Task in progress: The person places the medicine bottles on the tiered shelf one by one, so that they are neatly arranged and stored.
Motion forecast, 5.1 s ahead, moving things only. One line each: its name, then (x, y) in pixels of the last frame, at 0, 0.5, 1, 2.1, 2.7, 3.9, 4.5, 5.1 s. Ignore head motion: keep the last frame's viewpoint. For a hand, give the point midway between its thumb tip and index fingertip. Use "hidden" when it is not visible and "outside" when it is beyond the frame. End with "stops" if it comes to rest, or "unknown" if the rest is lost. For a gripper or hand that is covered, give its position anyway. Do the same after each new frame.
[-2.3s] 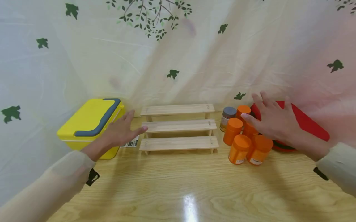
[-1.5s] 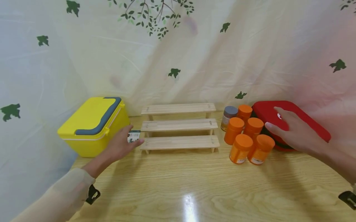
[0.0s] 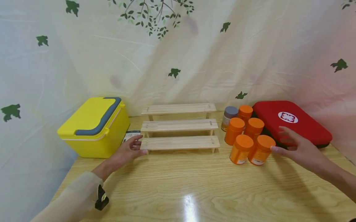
orange medicine bottle: (261, 150) (261, 150) (261, 150) (262, 150) (274, 145) (256, 101) (225, 95) (199, 94)
right hand: (276, 137) (272, 137) (268, 139) (264, 143) (278, 138) (260, 92) (225, 84) (197, 85)

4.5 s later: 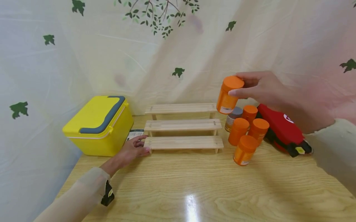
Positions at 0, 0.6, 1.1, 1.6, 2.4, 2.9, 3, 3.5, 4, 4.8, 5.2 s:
orange medicine bottle: (229, 95) (203, 94) (182, 92) (165, 95) (160, 98) stops
right hand: (230, 84) (201, 85) (180, 84) (161, 88) (157, 92) (155, 92) (155, 92) (160, 81) (194, 80) (243, 107) (255, 125)

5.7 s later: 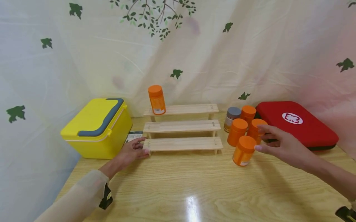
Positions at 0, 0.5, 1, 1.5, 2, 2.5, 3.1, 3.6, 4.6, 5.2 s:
orange medicine bottle: (244, 151) (244, 151) (243, 151) (243, 150) (242, 150) (243, 149) (237, 136) (227, 118) (192, 101) (182, 97)
right hand: (257, 136) (252, 142) (246, 142) (243, 142) (244, 141) (246, 141) (240, 127) (229, 108) (191, 91) (180, 86)

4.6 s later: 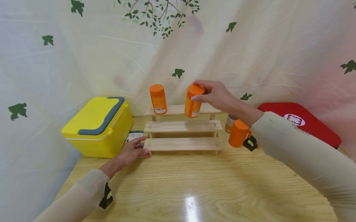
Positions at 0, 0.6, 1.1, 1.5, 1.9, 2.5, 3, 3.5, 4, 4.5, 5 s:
orange medicine bottle: (194, 101) (185, 96) stops
right hand: (193, 90) (182, 86) (180, 88) (180, 88) (185, 84) (205, 85) (228, 103) (250, 110) (264, 115) (264, 123) (260, 127)

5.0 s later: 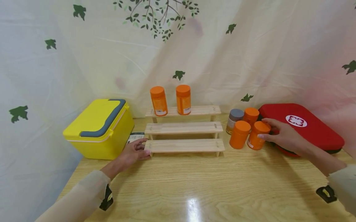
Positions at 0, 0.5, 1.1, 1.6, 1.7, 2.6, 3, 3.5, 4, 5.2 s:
orange medicine bottle: (259, 136) (258, 136) (258, 136) (260, 138) (262, 137) (262, 101) (235, 98) (217, 99) (209, 99) (207, 99)
right hand: (260, 128) (258, 127) (257, 128) (261, 129) (263, 129) (264, 94) (236, 88) (216, 90) (206, 91) (219, 86)

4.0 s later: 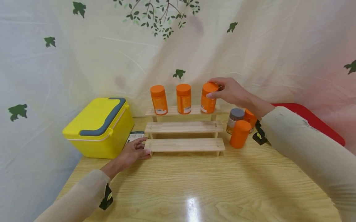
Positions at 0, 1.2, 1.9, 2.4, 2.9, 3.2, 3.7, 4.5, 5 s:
orange medicine bottle: (240, 134) (240, 134) (240, 134) (240, 134) (240, 134) (240, 135) (240, 135) (242, 135) (240, 123)
right hand: (207, 90) (220, 86) (239, 106) (250, 113) (247, 126) (242, 127) (241, 127) (244, 126) (240, 113)

